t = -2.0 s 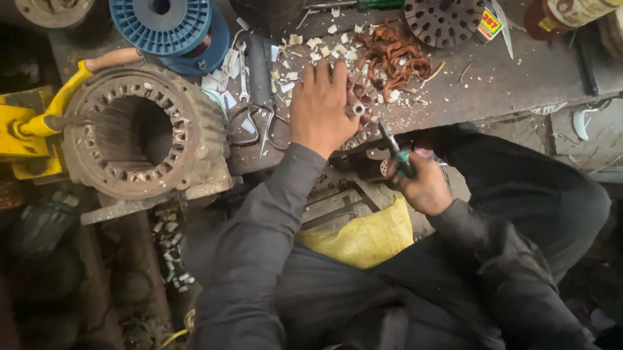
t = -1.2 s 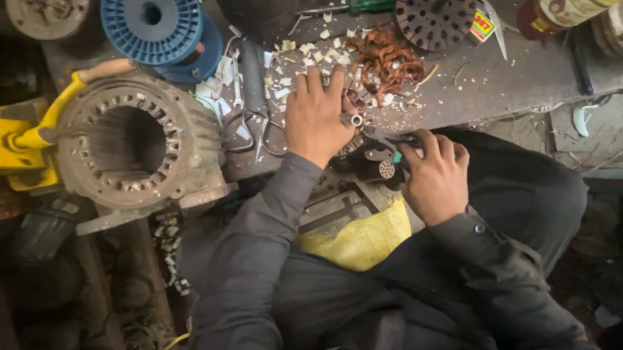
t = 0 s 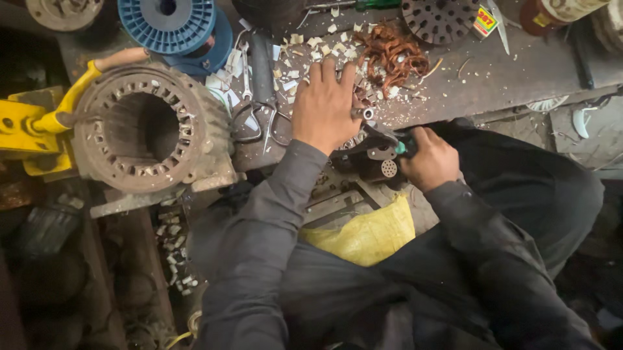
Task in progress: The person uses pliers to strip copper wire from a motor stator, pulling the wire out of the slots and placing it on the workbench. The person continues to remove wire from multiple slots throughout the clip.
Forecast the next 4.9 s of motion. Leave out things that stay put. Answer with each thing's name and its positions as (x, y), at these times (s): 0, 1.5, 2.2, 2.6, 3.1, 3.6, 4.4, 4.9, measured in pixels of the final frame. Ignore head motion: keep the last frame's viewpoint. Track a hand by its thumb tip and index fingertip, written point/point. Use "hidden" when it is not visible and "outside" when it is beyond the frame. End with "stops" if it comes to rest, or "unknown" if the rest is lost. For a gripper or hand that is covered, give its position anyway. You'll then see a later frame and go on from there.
left hand: (353, 101)/(347, 69) (352, 103)/(347, 74) (353, 108)/(346, 76) (354, 105)/(347, 72) (357, 101)/(349, 71) (352, 95)/(348, 71) (350, 95)/(350, 56) (347, 100)/(338, 69)
right hand: (402, 151)/(412, 132) (399, 153)/(409, 139) (405, 160)/(400, 141) (394, 150)/(410, 137) (403, 163)/(412, 144) (409, 159)/(400, 140) (416, 167)/(408, 145) (408, 165)/(401, 147)

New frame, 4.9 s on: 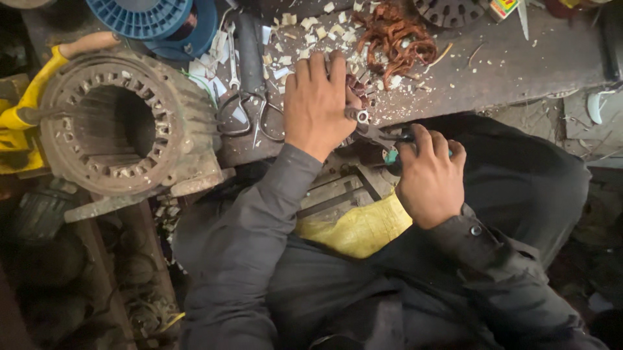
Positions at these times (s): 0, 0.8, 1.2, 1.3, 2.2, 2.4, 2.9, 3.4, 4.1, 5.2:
green-handled pliers: (393, 145) (392, 143) (403, 135) (405, 139) (405, 139) (400, 140) stops
left hand: (345, 94)/(335, 59) (352, 94)/(338, 52) (358, 102)/(334, 65) (355, 98)/(336, 66) (355, 96)/(338, 62) (355, 95)/(339, 65) (359, 96)/(338, 64) (352, 94)/(339, 63) (356, 98)/(342, 63) (354, 93)/(345, 59)
right hand: (409, 165)/(402, 145) (405, 164)/(406, 155) (409, 154)/(427, 126) (411, 153)/(428, 126) (424, 163)/(417, 142) (414, 161)/(409, 142) (401, 154)/(420, 133) (402, 147)/(414, 132) (416, 166)/(406, 142) (403, 152)/(412, 137)

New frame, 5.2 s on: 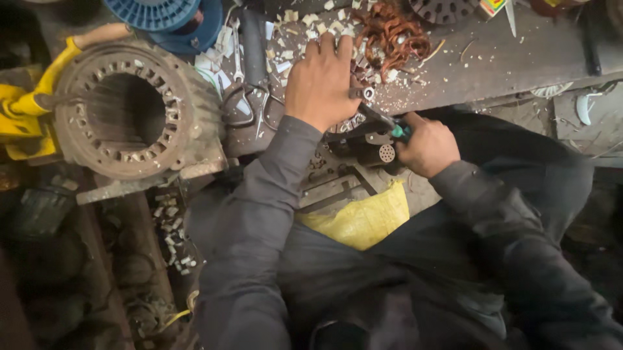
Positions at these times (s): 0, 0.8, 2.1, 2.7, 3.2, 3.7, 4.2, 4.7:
green-handled pliers: (395, 127) (394, 126) (395, 127) (378, 123) (368, 129) (386, 121) (378, 125) (369, 132)
small slotted stator with shaft: (356, 98) (357, 98) (340, 87) (337, 95) stops
left hand: (351, 82)/(343, 48) (357, 86)/(347, 44) (350, 93)/(334, 39) (322, 55)/(332, 43) (330, 65)/(321, 48) (341, 60)/(324, 47) (342, 60)/(325, 44) (330, 55)/(323, 42)
right hand: (398, 142)/(407, 127) (400, 142)/(397, 126) (405, 143)/(407, 131) (388, 140)/(388, 126) (371, 150)/(377, 133) (372, 136)/(371, 130) (364, 139)/(366, 132) (351, 148)/(360, 138)

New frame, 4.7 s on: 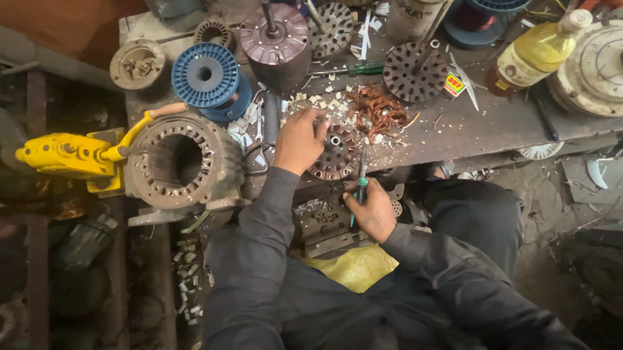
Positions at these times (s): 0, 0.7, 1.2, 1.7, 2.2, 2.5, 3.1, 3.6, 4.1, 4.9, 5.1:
green-handled pliers: (361, 183) (351, 211) (377, 157) (341, 118) (349, 123) (367, 137) (361, 150) (359, 150) (359, 152) (379, 150) (394, 152)
small slotted stator with shaft: (331, 154) (332, 147) (331, 149) (329, 145) (336, 147) stops
left hand: (326, 123)/(321, 115) (316, 142)/(315, 127) (309, 145)/(309, 129) (318, 150)/(324, 118) (323, 159)/(329, 119) (325, 162)/(328, 115) (327, 160)/(329, 113) (330, 158)/(330, 116) (330, 158)/(330, 113) (329, 158)/(329, 114) (328, 158)/(323, 117)
right hand: (346, 196)/(354, 188) (337, 227)/(337, 220) (357, 174)/(362, 164) (334, 133)/(332, 121) (342, 140)/(339, 129) (364, 155)/(367, 136) (355, 165)/(364, 149) (354, 166)/(363, 150) (355, 168)/(362, 153) (386, 168)/(381, 147) (403, 173)/(394, 150)

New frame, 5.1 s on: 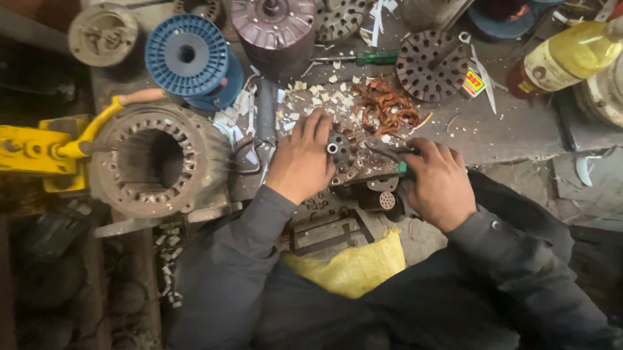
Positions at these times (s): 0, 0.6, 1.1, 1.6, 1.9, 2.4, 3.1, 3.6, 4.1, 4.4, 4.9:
green-handled pliers: (402, 159) (398, 165) (396, 167) (397, 170) (393, 170) (389, 171) (390, 178) (387, 185) stops
small slotted stator with shaft: (340, 154) (343, 154) (344, 152) (353, 151) (352, 150) (354, 149) (354, 151) (345, 164) stops
left hand: (328, 162)/(325, 115) (340, 158)/(334, 115) (344, 156)/(336, 116) (349, 155)/(343, 114) (345, 156)/(344, 115) (348, 150)/(352, 108) (352, 153)/(353, 112) (342, 160)/(337, 133) (343, 162)/(343, 125) (342, 166)/(347, 127) (346, 167)/(346, 130)
right hand: (411, 183)/(402, 157) (404, 183)/(400, 162) (401, 180)/(403, 168) (403, 182)/(405, 175) (403, 183)/(402, 175) (402, 185)/(400, 173) (404, 193)/(407, 177) (394, 198)/(398, 176) (401, 206)/(400, 191) (394, 200)/(395, 193) (388, 200)/(402, 180)

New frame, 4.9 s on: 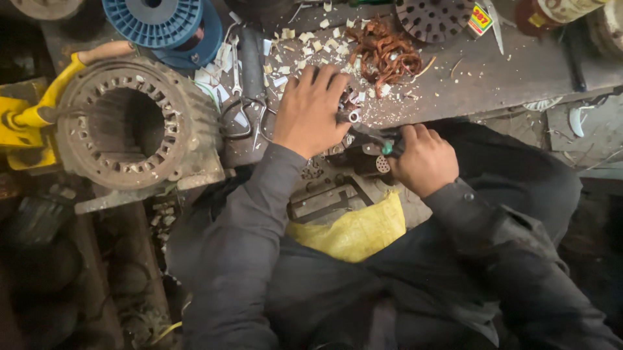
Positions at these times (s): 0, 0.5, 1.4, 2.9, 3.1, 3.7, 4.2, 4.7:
left hand: (346, 123)/(344, 80) (346, 120)/(345, 78) (345, 122)/(349, 80) (343, 118)/(350, 80) (342, 116)/(353, 78) (339, 116)/(353, 79) (335, 121)/(353, 81) (336, 104)/(349, 75)
right hand: (391, 156)/(405, 134) (399, 157)/(412, 134) (393, 167)/(399, 144) (393, 152)/(394, 139) (389, 152)/(393, 140) (400, 161)/(391, 146) (372, 154)/(395, 146) (388, 160)/(398, 144)

